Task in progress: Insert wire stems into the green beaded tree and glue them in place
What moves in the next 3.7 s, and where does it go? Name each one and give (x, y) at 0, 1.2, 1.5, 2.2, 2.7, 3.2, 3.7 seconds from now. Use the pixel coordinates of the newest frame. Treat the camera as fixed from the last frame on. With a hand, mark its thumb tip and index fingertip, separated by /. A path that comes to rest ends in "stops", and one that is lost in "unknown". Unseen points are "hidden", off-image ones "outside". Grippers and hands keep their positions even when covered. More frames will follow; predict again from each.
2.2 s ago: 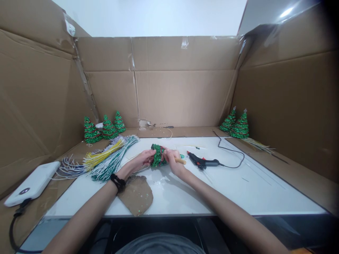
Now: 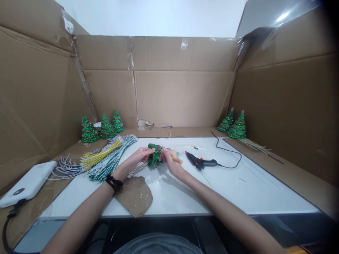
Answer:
wooden-handled awl: (176, 159) (166, 153) (164, 154) (167, 151) (167, 151) (167, 149) (166, 148)
left hand: (156, 150)/(148, 156) (148, 146)/(149, 150) (147, 146)/(151, 148) (156, 153)/(159, 153) (158, 154)/(161, 151) (157, 152)/(161, 150) (157, 152)/(161, 149)
right hand: (164, 148)/(166, 162) (162, 150)/(164, 151) (161, 151)/(162, 152) (159, 150)/(162, 149) stops

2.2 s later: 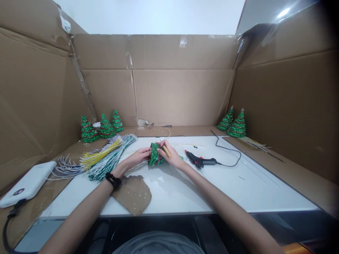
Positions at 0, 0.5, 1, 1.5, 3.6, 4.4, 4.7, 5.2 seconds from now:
wooden-handled awl: (166, 150) (166, 150) (166, 148) (166, 147) (168, 151) (168, 153) (182, 143) (184, 136)
left hand: (155, 152)/(158, 152) (157, 153)/(161, 151) (157, 152)/(160, 149) (156, 151)/(160, 148) (155, 149)/(159, 153) (156, 152)/(155, 157) (157, 153)/(150, 159) (151, 147)/(145, 151)
right hand: (159, 149)/(161, 148) (158, 150)/(162, 147) (157, 148)/(163, 146) (157, 147)/(163, 146) (159, 148)/(161, 150) (159, 153)/(160, 151) (174, 136)/(170, 138) (178, 144)/(176, 145)

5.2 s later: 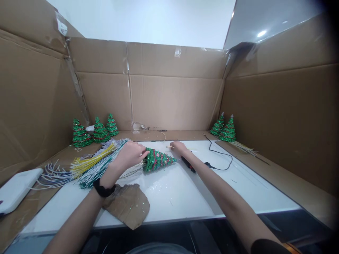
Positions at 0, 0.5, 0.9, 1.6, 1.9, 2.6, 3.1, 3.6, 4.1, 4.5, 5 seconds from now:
wooden-handled awl: (180, 140) (181, 133) (182, 128) (175, 141) (174, 142) (175, 146) (174, 146) (172, 147) (170, 150) stops
thin pale yellow strand: (169, 147) (170, 149) (181, 117) (163, 162) (163, 176) (159, 183) (155, 177) (158, 178) (157, 176) stops
left hand: (148, 151)/(141, 155) (144, 141)/(144, 143) (150, 129)/(156, 132) (163, 151)/(161, 161) (163, 155)/(161, 165) (166, 153)/(167, 161) (163, 150)/(160, 158) (162, 150)/(162, 159) (159, 153)/(160, 160) (159, 150)/(158, 159) (160, 149)/(158, 158)
right hand: (174, 149)/(171, 150) (176, 147)/(174, 148) (185, 122)/(181, 122) (163, 139)/(158, 142) (162, 144)/(162, 149) (162, 147)/(166, 154) (162, 145)/(157, 145) (159, 147)/(160, 151) (158, 148)/(158, 150) (158, 148)/(158, 150) (158, 149)/(156, 148)

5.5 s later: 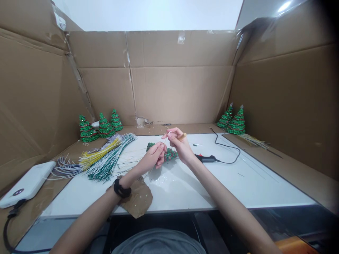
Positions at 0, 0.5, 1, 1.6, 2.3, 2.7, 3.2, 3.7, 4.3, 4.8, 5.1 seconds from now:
wooden-handled awl: (182, 136) (181, 138) (180, 140) (199, 129) (196, 132) (185, 135) (167, 147) (184, 136) (199, 130) stops
thin pale yellow strand: (163, 143) (163, 143) (162, 141) (173, 145) (171, 147) (176, 151) hidden hidden (170, 147) (172, 135) (172, 134)
brown cardboard scrap: (137, 198) (137, 198) (137, 198) (137, 198) (137, 198) (133, 204) (126, 199) stops
left hand: (166, 145)/(165, 151) (167, 146)/(169, 153) (165, 145)/(168, 147) (163, 163)/(165, 170) (157, 163)/(159, 169) (147, 153)/(147, 153) (145, 145)/(144, 151) (154, 139)/(147, 148) (173, 142)/(174, 147) (162, 142)/(161, 146) (159, 140)/(159, 144)
right hand: (169, 133)/(168, 133) (167, 135)/(165, 134) (164, 138)/(161, 134) (189, 122)/(185, 118) (187, 126)/(182, 123) (175, 133)/(171, 131) (169, 148)/(160, 142) (175, 131)/(170, 129) (186, 124)/(182, 119) (185, 126)/(182, 121) (185, 127)/(183, 123)

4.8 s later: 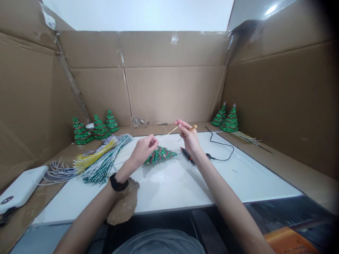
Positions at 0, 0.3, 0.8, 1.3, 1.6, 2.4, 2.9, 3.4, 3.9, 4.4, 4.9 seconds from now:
wooden-handled awl: (192, 129) (193, 129) (181, 134) (178, 135) (176, 137) (187, 132) (202, 129) (191, 130) (162, 147) (167, 144) (165, 151)
thin pale yellow strand: (167, 135) (168, 134) (158, 152) (155, 164) (159, 166) (170, 149) (178, 137) hidden hidden hidden hidden
left hand: (158, 142)/(157, 146) (155, 140)/(155, 144) (163, 144)/(164, 148) (164, 146)/(166, 153) (165, 147)/(169, 153) (170, 153)/(172, 158) (165, 151)/(168, 155) (154, 142)/(154, 145) (158, 147)/(154, 149) (154, 146)/(152, 150) (151, 153)/(144, 158)
right hand: (180, 125)/(177, 121) (180, 127)/(178, 123) (167, 133)/(165, 131) (165, 136)/(162, 134) (164, 135)/(160, 132) (178, 127)/(173, 127) (193, 122)/(190, 121) (188, 126)/(187, 116) (164, 147)/(159, 148) (163, 145)/(159, 147) (164, 152)/(161, 153)

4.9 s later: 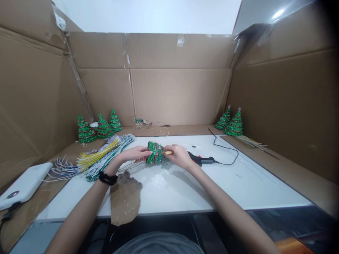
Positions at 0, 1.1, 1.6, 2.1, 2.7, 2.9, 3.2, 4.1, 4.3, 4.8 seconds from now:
wooden-handled awl: (168, 152) (163, 153) (164, 151) (165, 151) (162, 154) (160, 155) (164, 151) (169, 149) (166, 151) (165, 152)

